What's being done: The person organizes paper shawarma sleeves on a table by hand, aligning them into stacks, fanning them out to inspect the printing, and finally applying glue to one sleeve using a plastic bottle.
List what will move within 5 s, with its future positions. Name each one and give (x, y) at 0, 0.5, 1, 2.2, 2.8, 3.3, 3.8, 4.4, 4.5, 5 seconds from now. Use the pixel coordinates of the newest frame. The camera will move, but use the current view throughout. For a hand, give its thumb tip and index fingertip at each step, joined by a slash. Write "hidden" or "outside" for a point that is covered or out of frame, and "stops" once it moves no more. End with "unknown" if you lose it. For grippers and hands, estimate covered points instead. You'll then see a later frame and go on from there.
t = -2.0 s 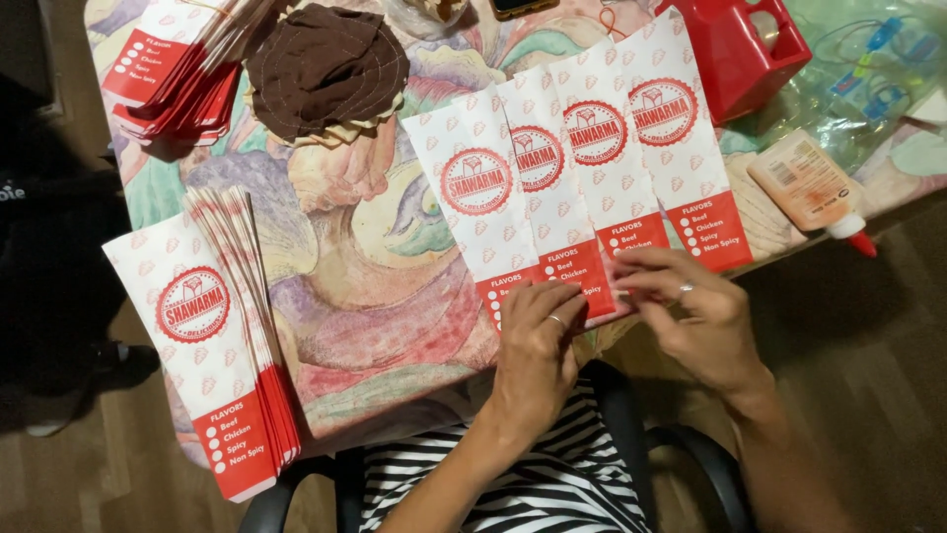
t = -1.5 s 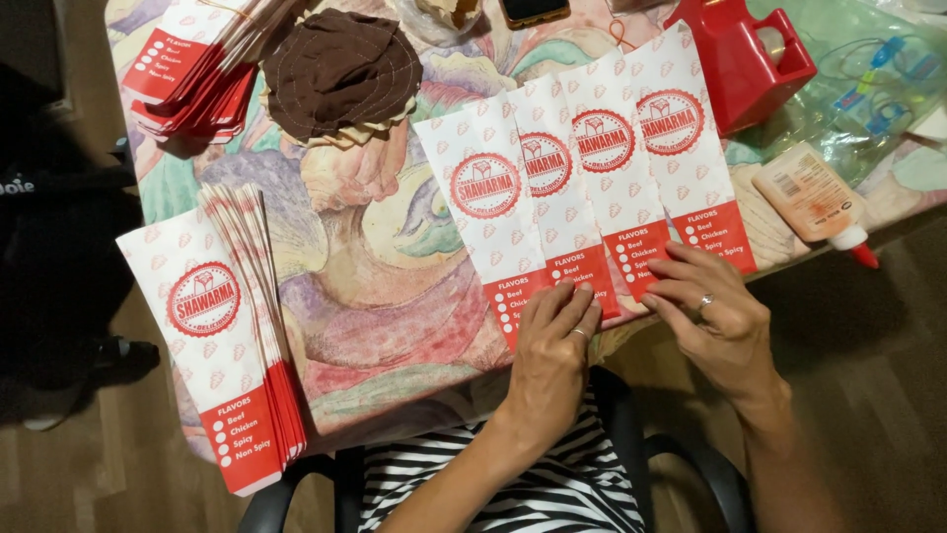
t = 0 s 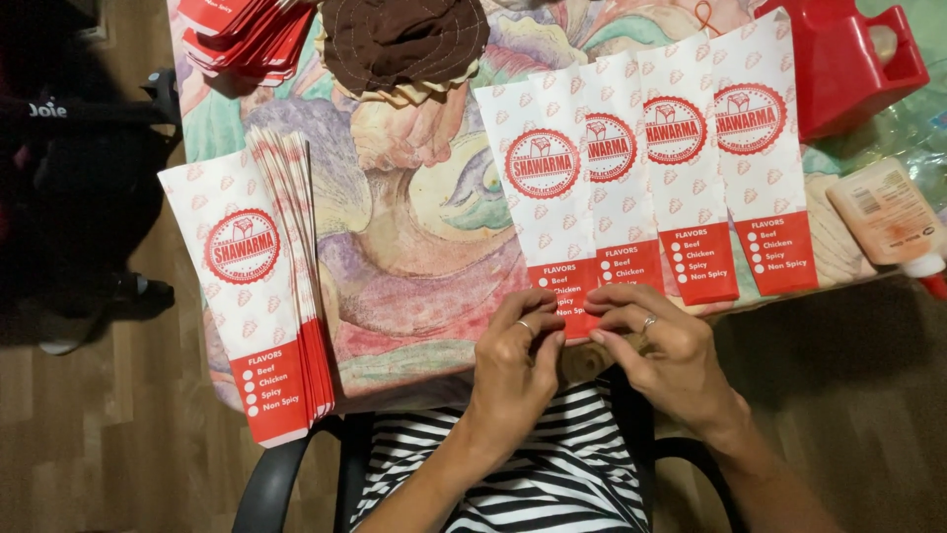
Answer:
red and white shawarma paper sleeve: (250, 281) (250, 281) (250, 281) (248, 275) (214, 272) (215, 260) (455, 199) (398, 220) stops
red and white shawarma paper sleeve: hidden hidden hidden hidden hidden (235, 266) (479, 205) (471, 200) stops
left hand: (556, 329)/(561, 318) (546, 345)/(576, 316) (570, 339)/(582, 314) (271, 343)/(196, 339) (190, 366)/(180, 357) (189, 355)/(186, 365) (429, 283)/(425, 294) (408, 286)/(377, 254) (445, 316)/(441, 303) (489, 347)/(489, 340)
right hand: (597, 328)/(596, 326) (645, 312)/(647, 293) (656, 314)/(660, 296) (558, 320)/(555, 311) (511, 324)/(505, 313) (500, 322)/(497, 308) (502, 268)/(516, 234) (506, 247)/(527, 208) (545, 236)/(547, 230) (520, 351)/(509, 330)

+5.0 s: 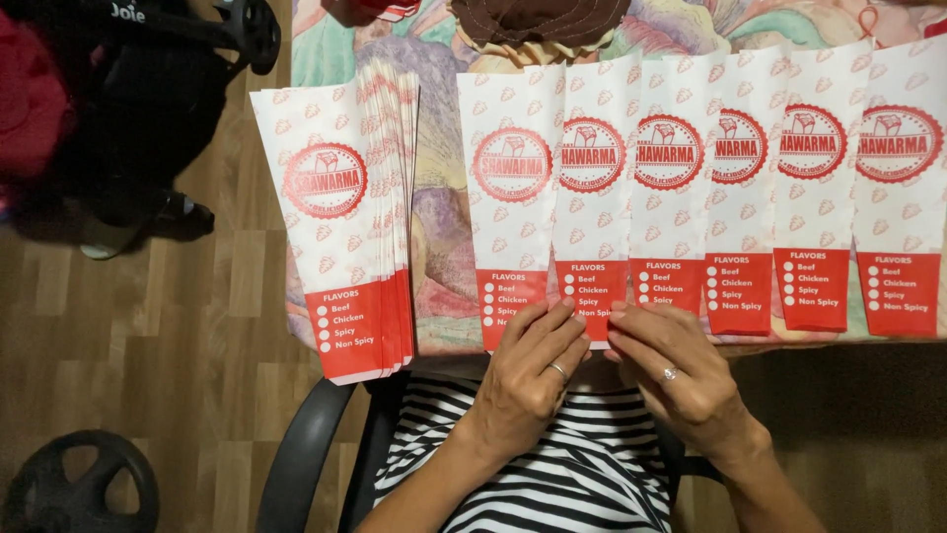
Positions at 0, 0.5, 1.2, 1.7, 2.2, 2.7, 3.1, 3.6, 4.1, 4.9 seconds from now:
left hand: (587, 348)/(587, 340) (588, 332)/(590, 328) (521, 362)/(516, 335) (541, 355)/(536, 326) (517, 355)/(523, 343) (522, 355)/(522, 342) (523, 333)/(519, 328) (486, 360)/(507, 345) (413, 297)/(279, 234) (356, 292)/(354, 287)
right hand: (615, 357)/(612, 334) (619, 334)/(620, 329) (596, 356)/(592, 327) (594, 353)/(591, 325) (553, 366)/(550, 343) (553, 361)/(550, 342) (550, 336)/(553, 332) (555, 336)/(545, 331) (551, 335)/(537, 329) (549, 336)/(534, 330)

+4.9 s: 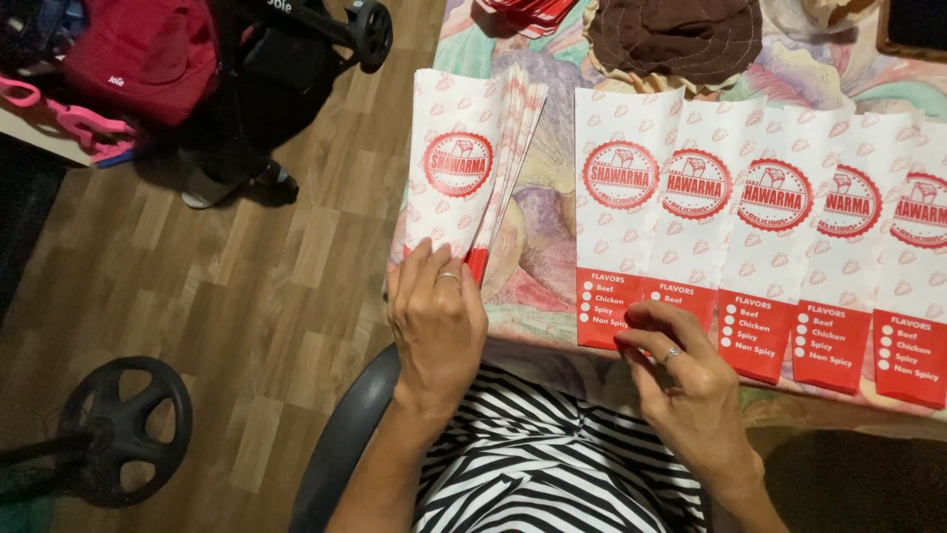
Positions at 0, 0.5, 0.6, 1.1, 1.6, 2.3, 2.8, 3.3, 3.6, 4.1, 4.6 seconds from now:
red and white shawarma paper sleeve: (451, 198) (509, 170) (533, 177) (550, 191) (549, 200) (557, 206) (558, 207) (565, 206) (578, 198) (589, 194) (589, 194)
left hand: (460, 269)/(458, 265) (497, 246)/(493, 239) (542, 258)/(537, 261) (527, 336)/(532, 310) (524, 337)/(534, 318) (536, 347)/(537, 336) (531, 331)/(537, 326) (510, 336)/(536, 315) (521, 349)/(540, 313) (731, 374)/(773, 349) (886, 371)/(899, 379)
right hand: (632, 347)/(620, 339) (631, 347)/(620, 334) (633, 349)/(618, 334) (640, 353)/(622, 332) (594, 352)/(595, 325) (561, 361)/(565, 341) (562, 336)/(566, 332) (576, 339)/(570, 332) (580, 334)/(576, 315) outside outside

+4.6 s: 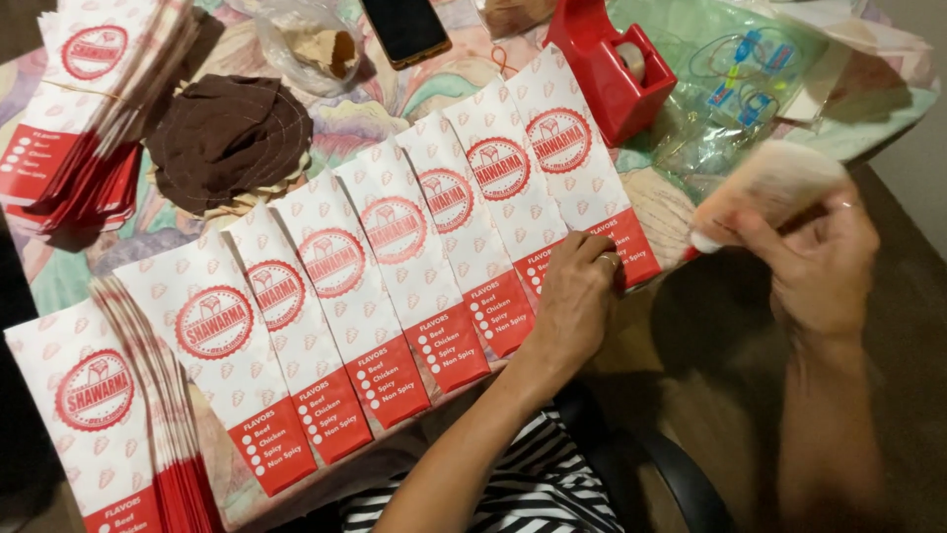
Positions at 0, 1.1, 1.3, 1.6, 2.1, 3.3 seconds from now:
plastic glue bottle with red nozzle: (764, 194) (736, 256) (740, 255) (744, 255) (720, 264) (735, 258)
left hand: (601, 278)/(610, 280) (601, 301)/(605, 269) (612, 304)/(606, 272) (632, 299)/(608, 272) (607, 271)/(607, 269) (585, 280)/(600, 267)
right hand: (739, 208)/(793, 166) (716, 268)/(766, 249) (723, 266)/(772, 250) (727, 268)/(776, 254) (705, 279)/(751, 257) (716, 269)/(770, 253)

